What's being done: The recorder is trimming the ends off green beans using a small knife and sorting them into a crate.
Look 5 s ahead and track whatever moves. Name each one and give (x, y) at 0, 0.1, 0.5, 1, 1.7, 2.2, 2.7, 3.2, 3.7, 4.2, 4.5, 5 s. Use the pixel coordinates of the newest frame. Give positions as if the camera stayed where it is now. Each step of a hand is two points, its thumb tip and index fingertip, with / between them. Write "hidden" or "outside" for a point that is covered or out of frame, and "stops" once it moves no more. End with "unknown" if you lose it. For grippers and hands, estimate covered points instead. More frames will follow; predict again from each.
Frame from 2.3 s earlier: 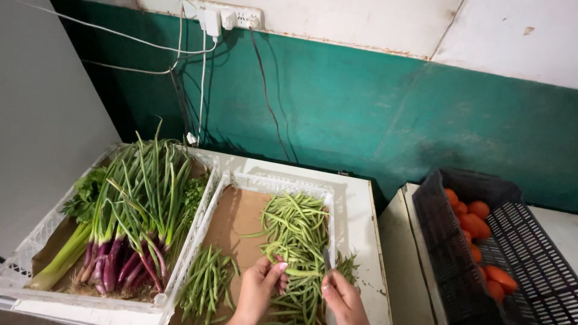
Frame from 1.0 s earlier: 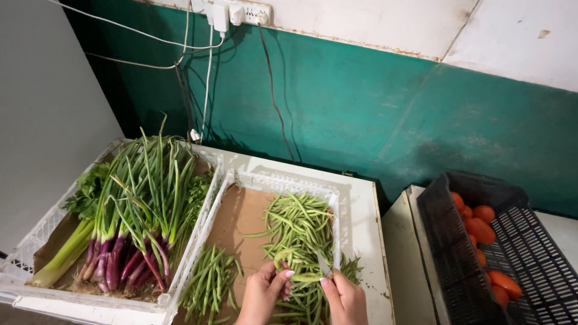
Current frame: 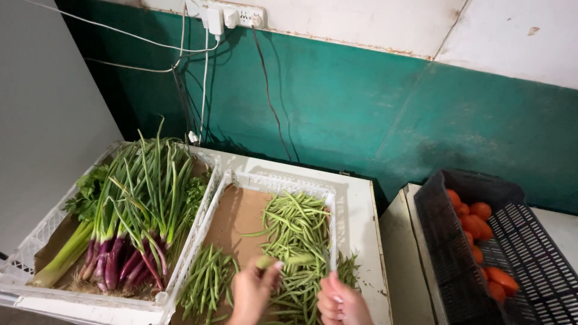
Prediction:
small red-handled knife: (333, 269) (344, 271) (358, 262) (356, 272) (352, 260) (341, 251) (342, 261) (328, 259) (322, 259) (314, 269) (314, 282) (353, 262)
green bean: (275, 261) (240, 254) (257, 260) (256, 264) hidden hidden hidden hidden hidden hidden hidden hidden
green bean: hidden hidden hidden hidden hidden hidden hidden (306, 285) (304, 284) (302, 283) (291, 276) (278, 262)
left hand: (279, 266)/(277, 266) (257, 257)/(257, 258) (273, 274)/(272, 277) (254, 274)/(247, 279) (191, 285)/(198, 257) (273, 313)/(274, 308) (271, 302)/(269, 302) (295, 303)/(290, 298) (301, 295)/(300, 285) (292, 290)/(297, 278) (281, 286)/(290, 269) (275, 262)/(280, 258)
right hand: (336, 273)/(336, 300) (356, 270)/(353, 297) (350, 265)/(359, 272) (348, 274)/(358, 281) (345, 268)/(351, 267) (338, 264)/(346, 253) (336, 272)/(343, 262) (321, 278)/(318, 276) (314, 282)/(317, 277) (314, 280)/(311, 282) (313, 286)/(314, 299) (354, 263)/(353, 278)

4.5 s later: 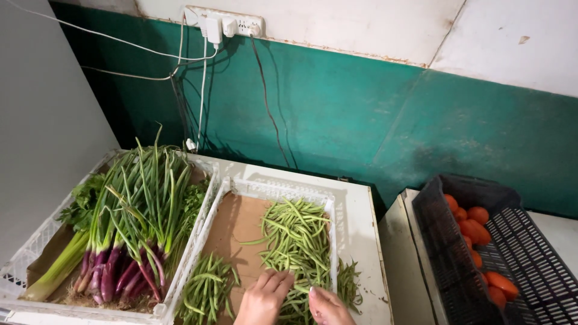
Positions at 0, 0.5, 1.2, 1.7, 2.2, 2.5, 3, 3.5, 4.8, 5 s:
small red-handled knife: (313, 287) (352, 266) (356, 275) (355, 272) (356, 272) (348, 268) (334, 267) (324, 269) (328, 296) (349, 270)
green bean: (291, 282) (277, 267) hidden hidden hidden hidden hidden hidden hidden hidden
green bean: hidden hidden hidden hidden hidden (304, 293) (306, 276) (284, 269) (261, 271) (280, 275)
left hand: (281, 292)/(290, 275) (274, 268)/(279, 263) (196, 281)/(197, 273) (221, 290)/(225, 283) outside (293, 306)/(290, 301) (298, 274)/(299, 270) (287, 267)/(289, 267) (275, 271)/(277, 270) (291, 284)/(290, 284)
right hand: (312, 291)/(314, 304) (352, 267)/(352, 282) (346, 280)/(354, 284) (345, 278)/(352, 281) (346, 276)/(352, 279) (338, 277)/(340, 277) (323, 279)/(323, 274) (318, 286)/(318, 289) (327, 289)/(329, 312) (346, 274)/(352, 287)

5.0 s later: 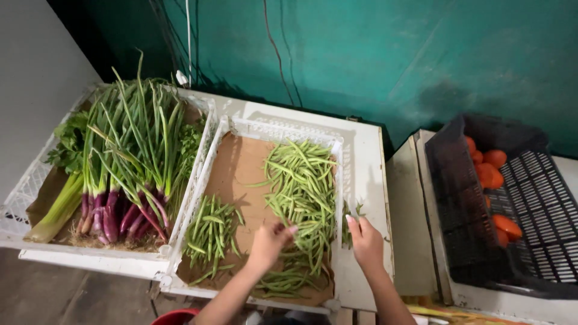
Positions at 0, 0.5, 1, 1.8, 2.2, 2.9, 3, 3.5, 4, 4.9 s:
small red-handled knife: (353, 215) (361, 214) (324, 214) (340, 222) (356, 214) (359, 210) (355, 205) (339, 211) (341, 205) (324, 222)
green bean: (282, 219) (303, 232) (305, 231) (289, 227) (282, 235) hidden hidden hidden hidden hidden
green bean: hidden hidden hidden hidden hidden hidden hidden hidden (306, 226) (291, 217)
left hand: (294, 228)/(292, 228) (299, 243)/(296, 234) (295, 244)/(296, 234) (283, 234)/(282, 225) (278, 226)/(282, 222) (197, 233)/(198, 221) (206, 239)/(206, 221) (280, 268)/(280, 270) (294, 226)/(295, 225) (296, 218)/(297, 216)
right hand: (350, 219)/(355, 230) (355, 220)/(359, 232) (325, 221)/(328, 235) (341, 223)/(343, 244) (348, 220)/(355, 220) (350, 219)/(358, 212) (346, 217)/(354, 208) (334, 222)/(337, 213) (336, 218)/(329, 221) (324, 223)/(324, 242)

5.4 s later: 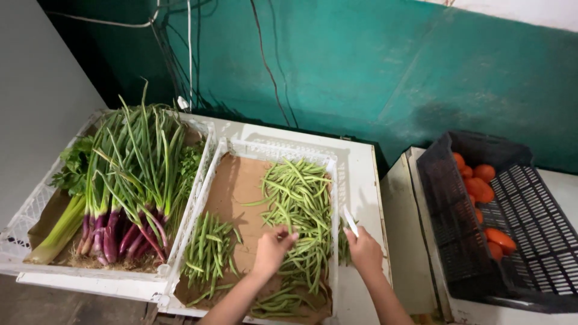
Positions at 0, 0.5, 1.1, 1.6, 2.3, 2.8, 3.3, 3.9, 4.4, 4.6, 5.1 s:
small red-handled knife: (352, 225) (354, 222) (333, 234) (352, 233) (363, 228) (363, 227) (349, 218) (334, 221) (326, 208) (329, 208) (335, 205)
green bean: (289, 224) (302, 244) (305, 233) (216, 210) hidden hidden hidden hidden hidden hidden hidden
green bean: hidden hidden hidden hidden hidden hidden (292, 248) (312, 227) (308, 220) (309, 221) (280, 206)
left hand: (295, 236)/(290, 240) (306, 249)/(299, 240) (297, 246)/(294, 239) (201, 236)/(204, 234) (278, 290)/(273, 275) (276, 299)/(275, 284) (284, 250)/(282, 251) (309, 242)/(311, 239) (303, 232)/(303, 222) (302, 231)/(303, 222) (294, 216)/(294, 215)
right hand: (347, 231)/(355, 239) (345, 230)/(354, 234) (330, 223)/(334, 241) (351, 222)/(352, 238) (354, 237)/(363, 233) (352, 235)/(360, 231) (341, 227)/(341, 227) (326, 213)/(323, 215) (327, 210)/(330, 226) (327, 211)/(333, 228) (337, 211)/(337, 228)

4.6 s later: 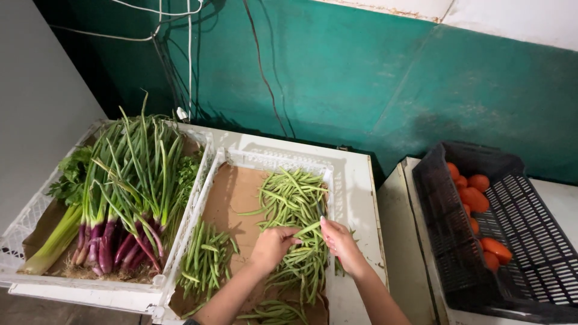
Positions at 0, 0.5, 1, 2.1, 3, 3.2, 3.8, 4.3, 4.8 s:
small red-handled knife: (325, 217) (331, 214) (322, 227) (328, 235) (362, 246) (364, 244) (365, 244) (334, 221) (324, 229)
green bean: (305, 230) (276, 216) (285, 225) (265, 224) hidden hidden hidden hidden hidden
curved green bean: (251, 212) (251, 212) (251, 212) (251, 212) (251, 212) (251, 212) (257, 208) (275, 219) (308, 238)
left hand: (299, 241)/(300, 231) (290, 225)/(291, 225) (290, 224)/(292, 222) (273, 221)/(275, 220) (203, 239)/(201, 230) (240, 228)/(241, 219) (255, 224)/(252, 218) (288, 245)/(289, 245) (305, 252)/(302, 244)
right hand: (324, 220)/(329, 237) (333, 220)/(334, 237) (317, 232)/(317, 242) (327, 229)/(328, 250) (356, 239)/(361, 249) (356, 241)/(364, 250) (360, 244)/(368, 251) (330, 226)/(331, 229) (316, 233)/(314, 234)

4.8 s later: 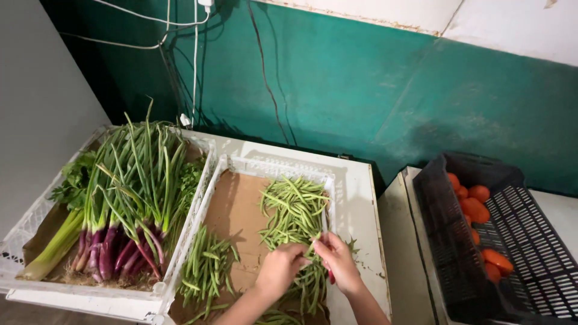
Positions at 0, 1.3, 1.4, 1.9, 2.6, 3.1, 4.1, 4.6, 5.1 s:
small red-handled knife: (325, 238) (339, 245) (342, 242) (327, 234) (324, 247) (332, 246) (363, 253) (358, 252) (340, 249)
curved green bean: (309, 247) (278, 230) (277, 230) (286, 236) (252, 212) (241, 210) (222, 208) stops
left hand: (306, 262)/(302, 254) (279, 232)/(283, 228) (277, 232)/(281, 228) (282, 237)/(284, 233) (257, 222)/(260, 220) (218, 220)/(221, 201) (251, 235)/(254, 230) (309, 295)/(300, 286) (296, 241)/(295, 238)
right hand: (317, 243)/(315, 243) (338, 239)/(336, 253) (341, 237)/(338, 252) (326, 236)/(323, 249) (322, 241)/(325, 261) (331, 247)/(333, 262) (363, 261)/(366, 260) (356, 256)/(360, 254) (322, 260)/(321, 257)

